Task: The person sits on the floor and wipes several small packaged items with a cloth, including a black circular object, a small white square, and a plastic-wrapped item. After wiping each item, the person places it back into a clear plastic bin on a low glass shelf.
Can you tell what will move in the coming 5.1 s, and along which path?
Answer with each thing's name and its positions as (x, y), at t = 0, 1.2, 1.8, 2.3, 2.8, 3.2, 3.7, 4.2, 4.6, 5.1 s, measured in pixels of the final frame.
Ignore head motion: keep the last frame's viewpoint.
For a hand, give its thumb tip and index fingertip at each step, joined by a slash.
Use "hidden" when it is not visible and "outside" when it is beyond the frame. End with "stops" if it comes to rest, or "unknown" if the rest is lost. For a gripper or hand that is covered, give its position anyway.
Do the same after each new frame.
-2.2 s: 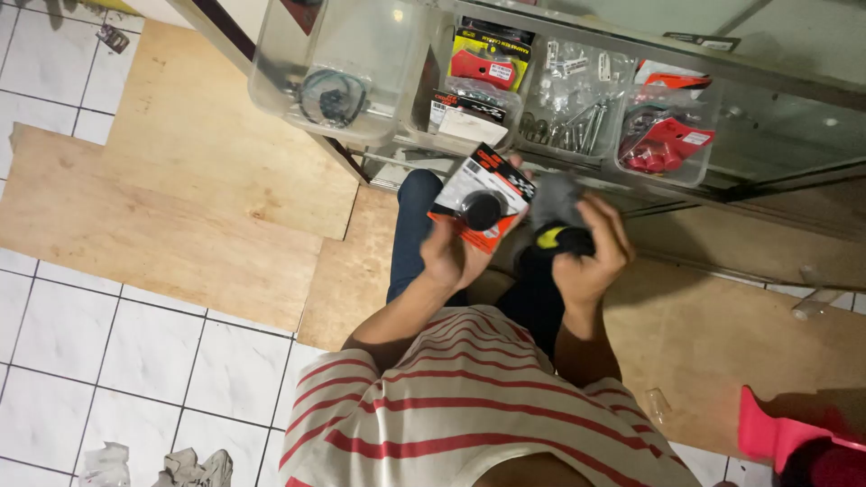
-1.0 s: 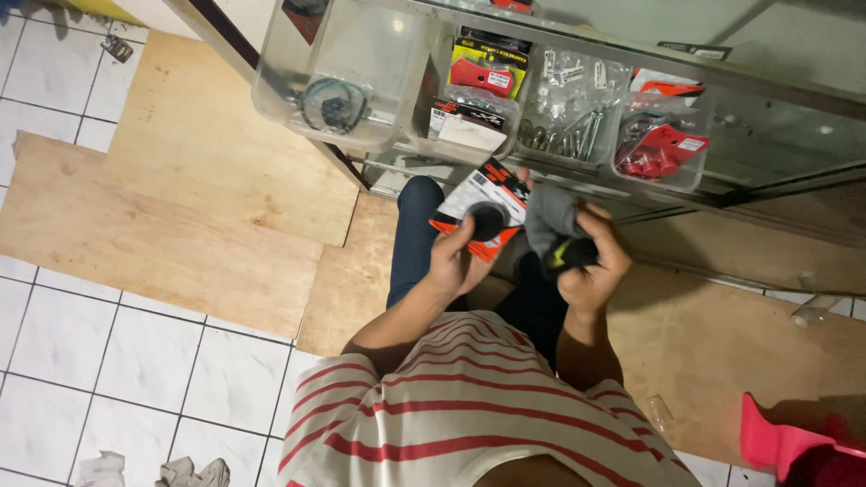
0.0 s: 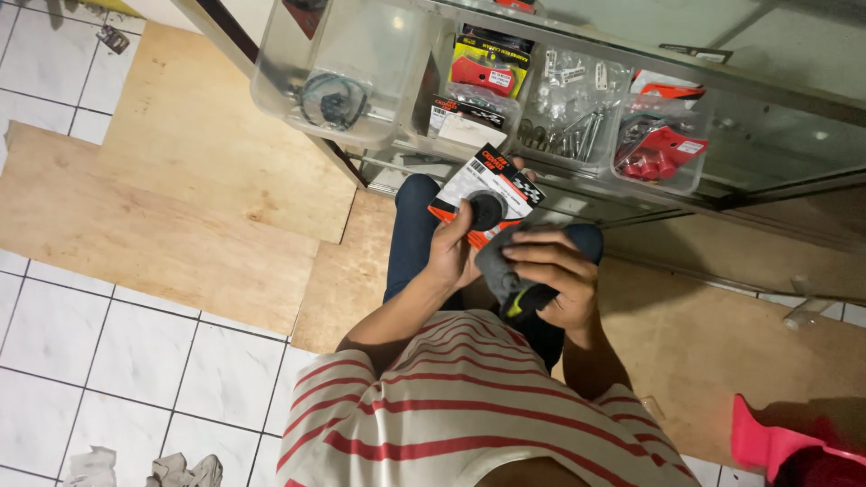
orange and white card package with black round cap: (486, 199) (502, 226) (479, 199) (489, 202) (497, 204) (489, 199) (497, 205) (498, 213) (493, 228) (521, 243)
grey cloth with black and yellow trim: (510, 275) (534, 212) (532, 235) (575, 186) (589, 183) (539, 217) (527, 228) (519, 229) (573, 253) (582, 275)
left hand: (462, 200)/(504, 160) (488, 209)/(519, 189) (482, 202)/(501, 162) (475, 207)/(503, 169) (477, 214)/(494, 188) (489, 214)/(504, 194) (514, 246)/(521, 233) (515, 247)/(518, 204) (513, 243)/(501, 210) (517, 260)/(516, 233)
right hand: (514, 289)/(512, 269) (567, 232)/(557, 191) (538, 253)/(531, 228) (592, 186)/(591, 174) (604, 185)/(606, 174) (537, 233)/(557, 220) (518, 236)/(529, 228) (526, 232)/(532, 215) (601, 261)/(575, 184) (605, 284)/(557, 241)

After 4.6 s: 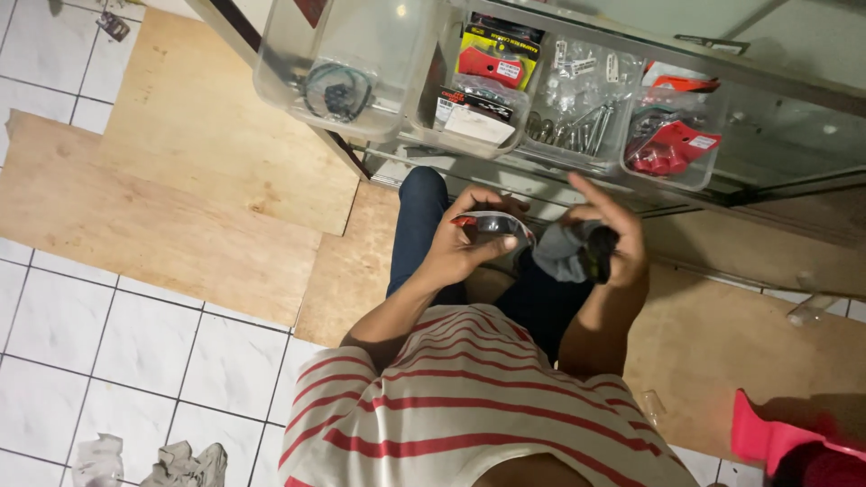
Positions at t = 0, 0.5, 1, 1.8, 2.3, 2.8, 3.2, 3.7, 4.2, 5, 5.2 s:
orange and white card package with black round cap: (492, 226) (520, 241) (490, 210) (474, 195) (477, 197) (493, 213) (494, 206) (499, 213) (502, 212) (496, 197) (494, 200)
grey cloth with black and yellow trim: (572, 252) (582, 273) (574, 226) (526, 245) (564, 226) (581, 199) (522, 239) (548, 232) (581, 186) (517, 240) (494, 280)
left hand: (513, 241)/(500, 207) (516, 258)/(516, 231) (474, 208)/(490, 179) (463, 200)/(470, 158) (468, 203)/(473, 162) (490, 234)/(495, 179) (492, 235)/(506, 180) (475, 207)/(507, 180) (475, 200)/(506, 181) (472, 195)/(501, 179) (465, 190)/(493, 182)
right hand: (601, 260)/(576, 182) (604, 283)/(557, 239) (584, 223)/(577, 184) (527, 242)/(537, 238) (577, 217)/(585, 215) (597, 197)/(599, 187) (511, 258)/(518, 246) (545, 237)/(556, 228) (608, 196)/(605, 167) (541, 258)/(533, 224) (523, 289)/(503, 260)

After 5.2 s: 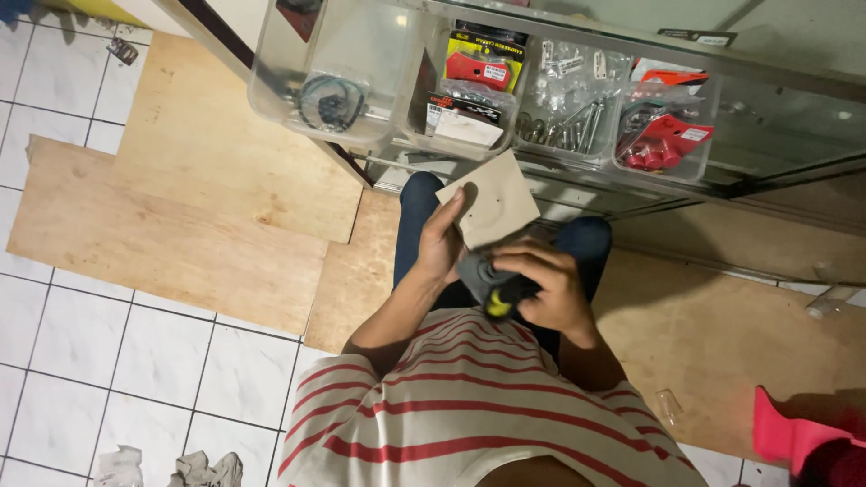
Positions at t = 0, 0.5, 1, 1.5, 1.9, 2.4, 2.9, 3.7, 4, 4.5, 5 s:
orange and white card package with black round cap: (489, 200) (492, 198) (499, 203) (497, 198) (496, 193) (489, 192) (500, 208) (502, 226) (511, 204) (512, 201) (506, 225)
grey cloth with black and yellow trim: (490, 280) (494, 259) (520, 236) (541, 223) (511, 276) (510, 222) (543, 212) (530, 213) (491, 262) (509, 240) (542, 217)
left hand: (459, 192)/(486, 182) (461, 196)/(495, 185) (465, 198)/(502, 185) (439, 188)/(494, 171) (428, 187)/(483, 170) (440, 191)/(480, 170) (454, 198)/(507, 186) (465, 204)/(514, 195) (456, 193)/(507, 191) (464, 196)/(512, 192) (466, 202)/(521, 195)
right hand: (520, 288)/(498, 260) (496, 270)/(501, 242) (530, 238)/(533, 219) (564, 234)/(559, 202) (539, 287)/(516, 250) (535, 233)/(526, 203) (566, 230)/(562, 191) (558, 230)/(543, 192) (518, 273)/(500, 244) (530, 245)/(521, 222) (567, 230)/(563, 196)

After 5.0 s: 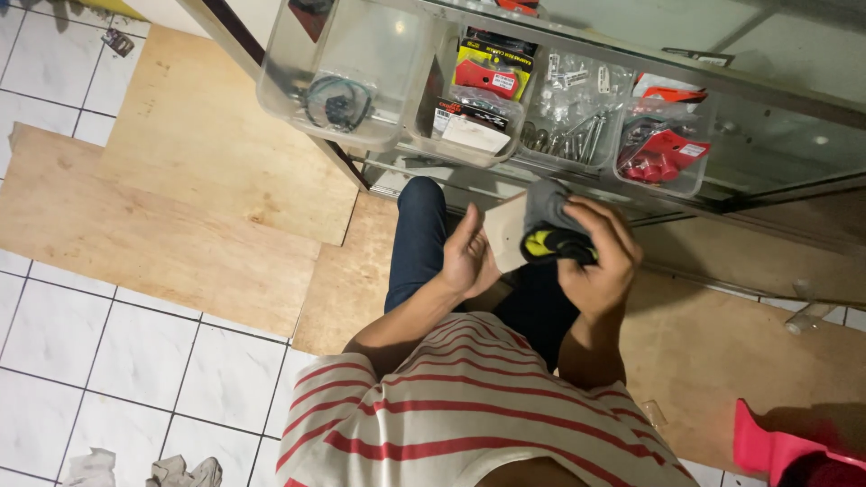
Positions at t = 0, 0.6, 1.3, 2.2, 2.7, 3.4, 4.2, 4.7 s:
orange and white card package with black round cap: (510, 230) (506, 213) (501, 213) (499, 200) (494, 213) (495, 208) (521, 281) (413, 78)
grey cloth with black and yellow trim: (549, 223) (545, 247) (539, 249) (504, 256) (543, 240) (502, 276) (557, 319) (531, 278)
left hand: (471, 206)/(526, 202) (467, 205)/(510, 193) (467, 214)/(507, 191) (466, 209)/(499, 185) (484, 216)/(501, 188) (482, 209)/(497, 188) (480, 242)/(501, 227) (376, 106)/(379, 111)
right hand: (573, 237)/(572, 203) (559, 267)/(561, 228) (556, 273)/(556, 230) (506, 261)/(513, 240) (561, 250)/(564, 220) (517, 283)/(514, 236) (569, 316)/(549, 281) (546, 286)/(541, 242)

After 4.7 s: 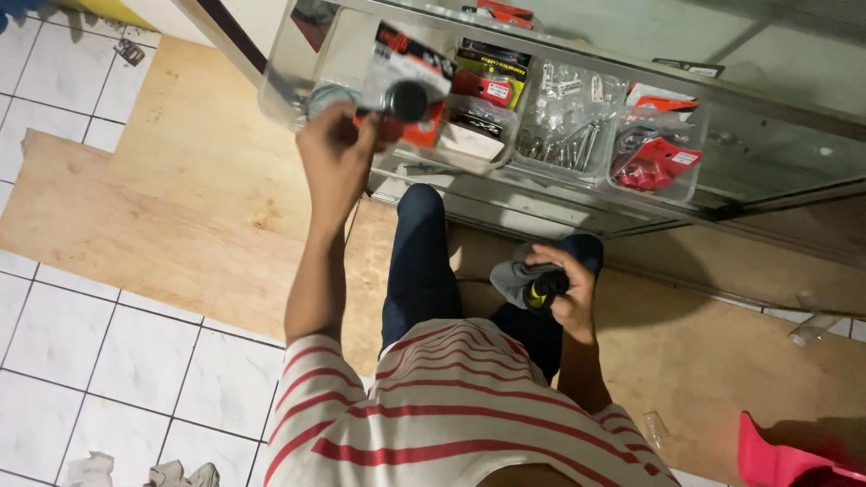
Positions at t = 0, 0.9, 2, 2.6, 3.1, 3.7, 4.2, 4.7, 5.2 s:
grey cloth with black and yellow trim: (528, 283) (524, 264) (526, 258) (530, 260) (570, 239) (490, 311) (486, 329) (519, 312) (532, 302)
small orange and white packet with thin black part: (311, 26) (311, 26) hidden (328, 90) (422, 259) (458, 276) (476, 279) (468, 276) (472, 285)
left hand: (371, 114)/(374, 119) (429, 37)/(406, 41) unknown
right hand: (543, 290)/(538, 246) (526, 281)/(526, 255) (533, 267)/(534, 242) (540, 263)/(538, 246) (576, 253)/(572, 218) (491, 311)/(495, 308) (498, 334)/(502, 328) (528, 312)/(532, 312) (534, 299)/(536, 301)

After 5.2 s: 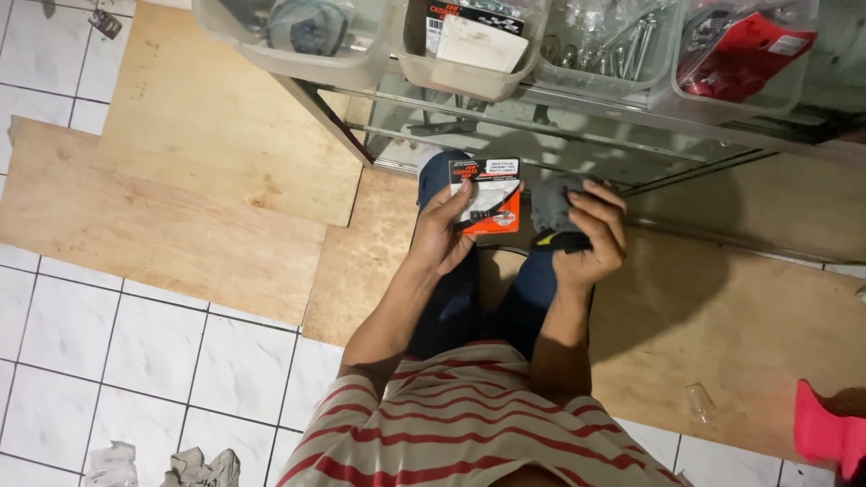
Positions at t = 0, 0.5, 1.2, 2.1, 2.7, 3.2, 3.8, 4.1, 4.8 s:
grey cloth with black and yellow trim: (558, 214) (534, 225) (556, 225) (523, 241) (509, 230) (524, 239) (548, 241) (510, 244) (509, 256)
small orange and white packet with thin black part: (484, 196) (489, 202) (498, 209) (478, 205) (467, 193) (477, 208) (487, 224) (477, 212) hidden
left hand: (464, 183)/(491, 177) (471, 191)/(494, 185) (491, 214)/(508, 192) (464, 197)/(486, 174) (457, 192)/(466, 146) (458, 202)/(476, 159) (445, 209)/(492, 180) (445, 216)/(486, 183) (479, 231)/(509, 197)
right hand: (561, 210)/(562, 212) (530, 223)/(537, 222) (571, 226)/(567, 209) (530, 235)/(538, 225) (527, 240)/(527, 217) (530, 258)/(543, 232) (548, 274)/(561, 240) (519, 257)/(531, 227) (527, 268)/(529, 241)

